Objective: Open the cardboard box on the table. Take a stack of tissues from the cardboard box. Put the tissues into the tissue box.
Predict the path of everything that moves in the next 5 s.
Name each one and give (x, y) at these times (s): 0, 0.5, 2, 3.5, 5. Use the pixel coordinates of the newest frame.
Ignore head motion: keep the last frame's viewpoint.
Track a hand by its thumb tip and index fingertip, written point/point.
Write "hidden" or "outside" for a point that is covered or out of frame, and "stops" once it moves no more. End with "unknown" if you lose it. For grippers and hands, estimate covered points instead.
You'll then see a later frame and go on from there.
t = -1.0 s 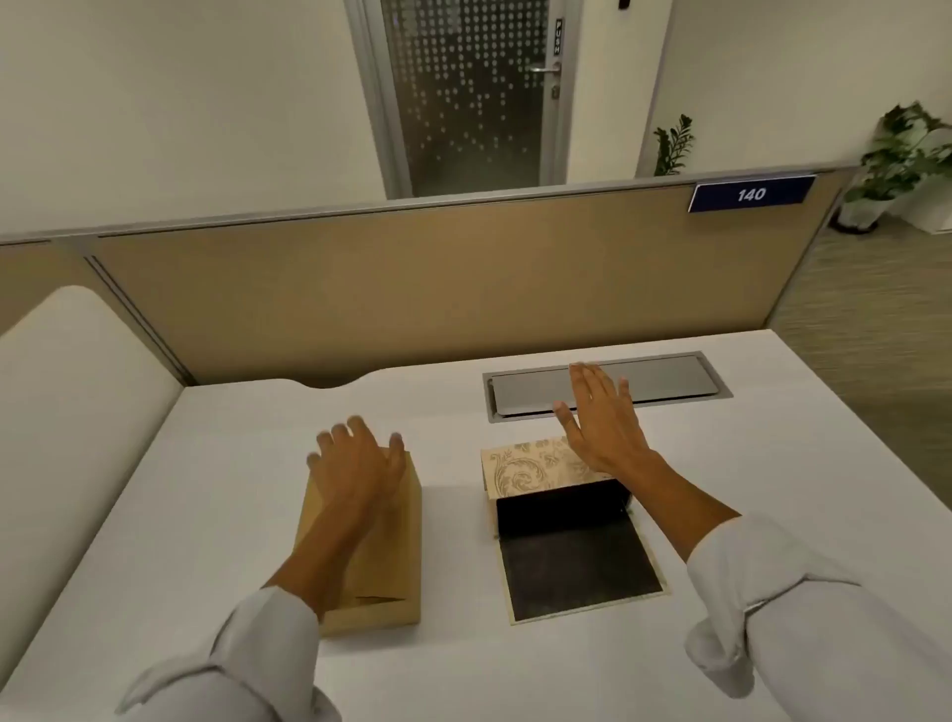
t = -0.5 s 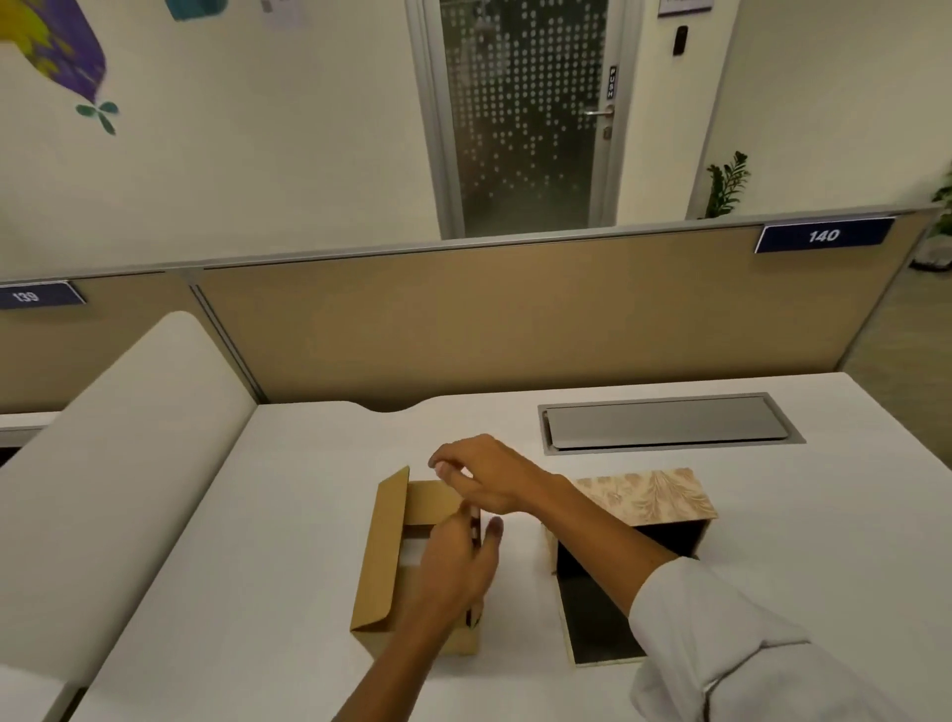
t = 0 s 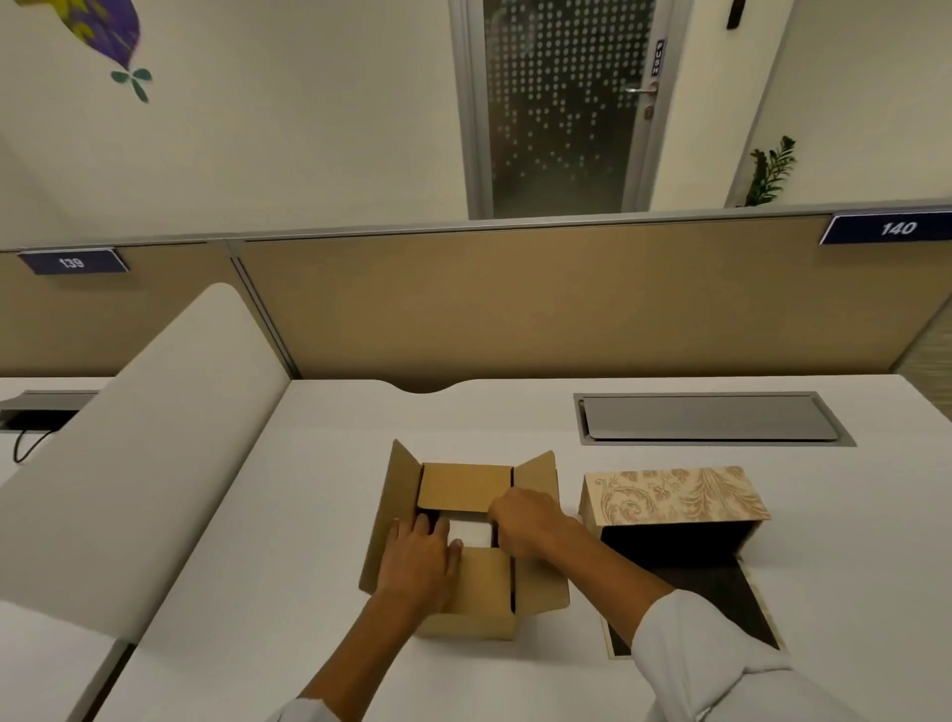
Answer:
brown cardboard box: (467, 549) (460, 541) (448, 547) (447, 532) (447, 532)
stack of white tissues: (470, 533) (470, 533) (437, 525) (756, 612) (707, 589)
left hand: (455, 535)/(445, 516) (427, 577)/(417, 572) (436, 634)/(405, 610) (680, 593)/(662, 566) (643, 562)/(599, 571)
right hand: (512, 531)/(505, 530) (470, 499)/(459, 455) (411, 519)/(438, 517) (797, 587)/(772, 569) (722, 555)/(739, 566)

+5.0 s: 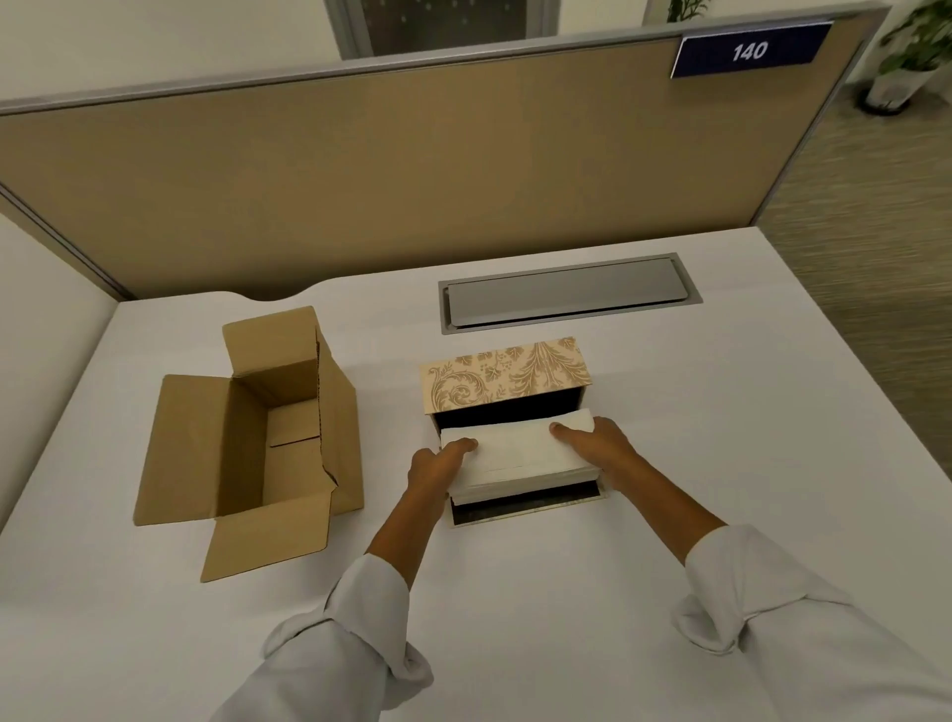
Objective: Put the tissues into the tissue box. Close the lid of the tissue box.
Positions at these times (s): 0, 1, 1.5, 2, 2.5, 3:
stack of white tissues: (518, 457) (516, 470) (523, 481) (523, 481) hidden hidden
beige floral tissue box: (507, 396) (518, 429) (519, 438) (515, 439) (514, 459) (518, 464)
left hand: (474, 440)/(444, 454) (569, 530)/(553, 454) (569, 519)/(550, 466) (528, 509)/(508, 457) (540, 566)/(511, 491) (524, 569)/(513, 495)
right hand: (549, 422)/(573, 429) (486, 377)/(506, 387) (489, 393)/(505, 398) (482, 400)/(503, 419) (474, 438)/(508, 451) (492, 465)/(517, 473)

